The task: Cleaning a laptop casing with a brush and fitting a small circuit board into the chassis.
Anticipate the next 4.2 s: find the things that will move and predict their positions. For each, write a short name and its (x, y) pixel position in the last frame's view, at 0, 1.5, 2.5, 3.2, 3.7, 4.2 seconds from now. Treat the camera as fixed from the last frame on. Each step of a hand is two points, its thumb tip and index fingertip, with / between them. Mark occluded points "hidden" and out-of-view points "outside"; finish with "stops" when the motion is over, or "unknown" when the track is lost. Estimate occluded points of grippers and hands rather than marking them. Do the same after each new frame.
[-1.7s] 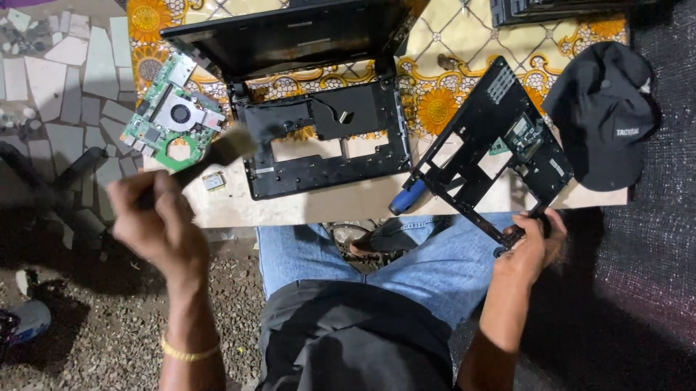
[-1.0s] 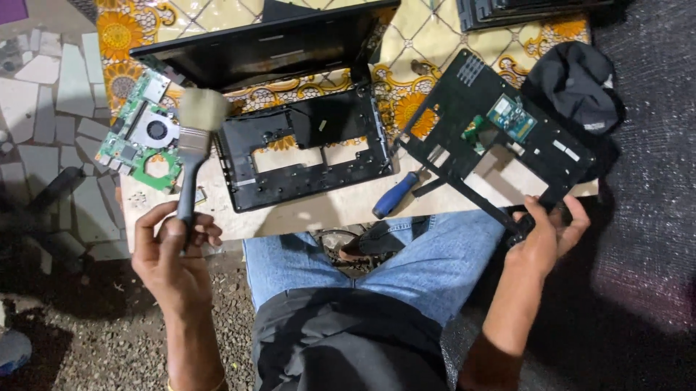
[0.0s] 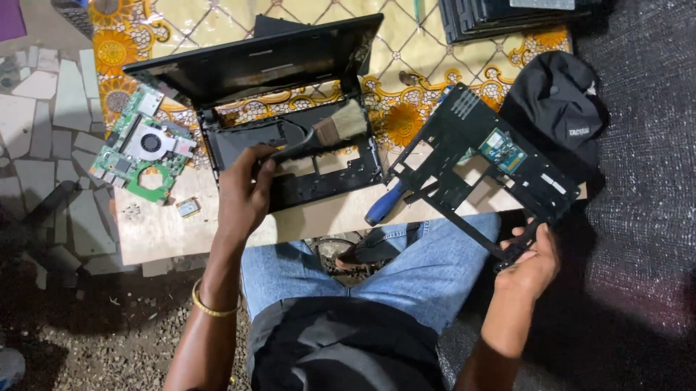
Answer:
paintbrush with black handle: (310, 140) (480, 199) stops
black laptop palmrest frame: (484, 168) (565, 195) (512, 168) (411, 207) (363, 241) (361, 243)
small blue circuit board with white ribbon cable: (445, 99) (445, 99) hidden (280, 137) hidden hidden
left hand: (271, 161)/(277, 149) (432, 174)/(444, 170) (430, 142)/(420, 132) (280, 156)/(267, 149) (319, 198)/(321, 191) (328, 204)/(327, 203)
right hand: (543, 225)/(533, 222) (593, 266)/(586, 262) (573, 239)/(562, 235) (501, 226)/(494, 229) (450, 231)/(448, 231) (443, 231)/(440, 233)

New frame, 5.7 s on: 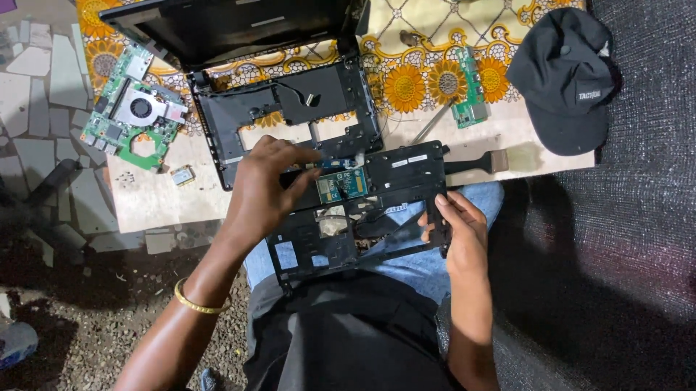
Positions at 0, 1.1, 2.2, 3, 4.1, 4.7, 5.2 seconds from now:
black laptop palmrest frame: (359, 215) (358, 220) (361, 219) (364, 218) (377, 214) stops
small blue circuit board with white ribbon cable: (340, 163) (344, 170) (336, 164) (346, 168) (356, 161) stops
left hand: (317, 172)/(320, 158) (327, 178)/(328, 170) (317, 173)/(319, 165) (324, 175)/(328, 167) (322, 177)/(322, 158) (320, 174)/(325, 169) (323, 177)/(324, 179)
right hand: (437, 197)/(431, 201) (439, 200)/(432, 201) (443, 199)/(438, 203) (442, 199)/(438, 203) (463, 198)/(462, 200) stops

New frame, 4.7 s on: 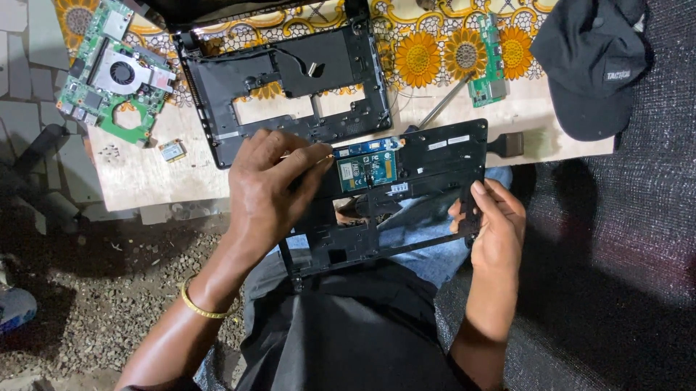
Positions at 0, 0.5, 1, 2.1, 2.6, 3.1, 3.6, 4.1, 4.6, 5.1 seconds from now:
small blue circuit board with white ribbon cable: (368, 147) (366, 147) (367, 152) (363, 156) (359, 164) (362, 174) (361, 163) (359, 161) (365, 188) (356, 174)
left hand: (324, 159)/(330, 153) (328, 163)/(328, 165) (331, 170)/(333, 173) (338, 161)/(333, 166) (332, 163)/(339, 163) (347, 169)/(344, 168) (355, 165)/(345, 164) (347, 164)/(344, 164) (338, 186)/(334, 151) (342, 174)/(339, 174)
right hand: (475, 187)/(473, 187) (477, 187)/(475, 184) (479, 186)/(479, 184) (470, 190)/(470, 191) (466, 191)/(464, 193) (466, 190)/(465, 193) (464, 190)/(462, 193) (464, 192)/(462, 195) (469, 193)/(466, 195) (463, 191)/(459, 194)

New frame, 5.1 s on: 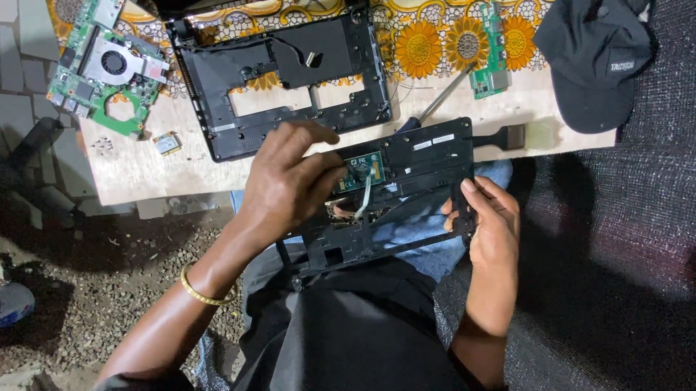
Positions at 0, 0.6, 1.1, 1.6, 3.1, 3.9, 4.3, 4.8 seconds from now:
small blue circuit board with white ribbon cable: (355, 166) (355, 155) (344, 152) (345, 161) (359, 151) stops
left hand: (341, 166)/(338, 167) (340, 156)/(337, 156) (344, 159)/(346, 152) (332, 156)/(347, 160) (345, 154)/(352, 162) (345, 155)/(352, 167) (348, 158)/(352, 157) (346, 158)/(356, 157)

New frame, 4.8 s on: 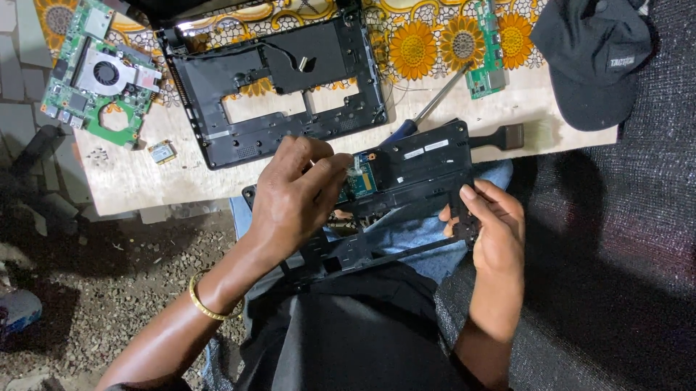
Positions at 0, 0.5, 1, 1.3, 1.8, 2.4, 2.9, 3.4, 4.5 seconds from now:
black laptop palmrest frame: (365, 205) (365, 204) (365, 204) (354, 221) (349, 247) (355, 249) (357, 257) (358, 263) (358, 196)
small blue circuit board with white ribbon cable: (355, 161) (355, 159) (350, 163) (350, 171) (363, 194) (366, 200) (367, 206) (368, 217) (414, 147)
left hand: (338, 166)/(349, 165) (342, 169)/(346, 169) (344, 172)/(349, 168) (341, 180)/(347, 171) (355, 201)/(361, 194) (349, 205)/(347, 189) (349, 206)/(345, 206) (350, 219)/(348, 215) (167, 213)/(144, 212)
right hand: (463, 190)/(463, 188) (465, 191)/(466, 190) (465, 193)/(465, 188) (437, 192)/(450, 176) (376, 190)/(356, 190) (393, 194)/(375, 191) (397, 204)/(383, 197) (392, 211)/(376, 207) (443, 171)/(440, 151)

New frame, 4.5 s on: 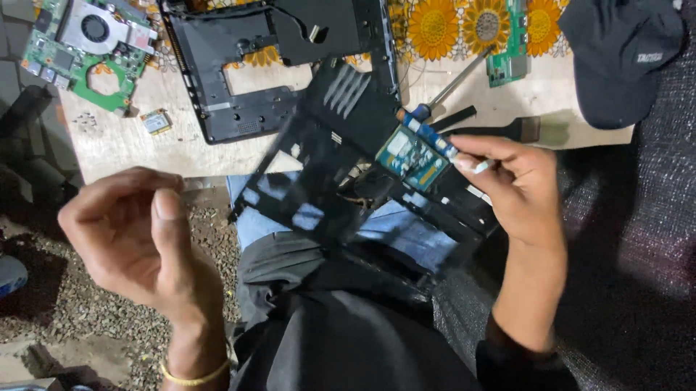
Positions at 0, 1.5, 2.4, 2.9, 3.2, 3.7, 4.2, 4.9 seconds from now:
black laptop palmrest frame: (364, 182) (390, 168) (575, 184) (391, 100) (322, 73) (312, 71) stops
small blue circuit board with white ribbon cable: (428, 135) (445, 177) (598, 224) (446, 133) (372, 121) (352, 121) stops
blue-handled screwdriver: (428, 108) (428, 108) (426, 160) (206, 153) (184, 163) (217, 148) (223, 149) (225, 143)
left hand: (160, 192)/(134, 189) (348, 206)/(352, 170) (406, 180)/(404, 164) (200, 190)/(204, 172) (180, 206)/(186, 186) (207, 183)/(215, 165) (209, 184)/(218, 165) (213, 178)/(223, 164)
right hand: (457, 162)/(456, 140) (447, 178)/(452, 167) (603, 233)/(605, 224) (459, 125)/(460, 126) (377, 122)/(381, 123) (351, 116)/(350, 133) (460, 112)/(457, 113) (497, 108)/(507, 104)

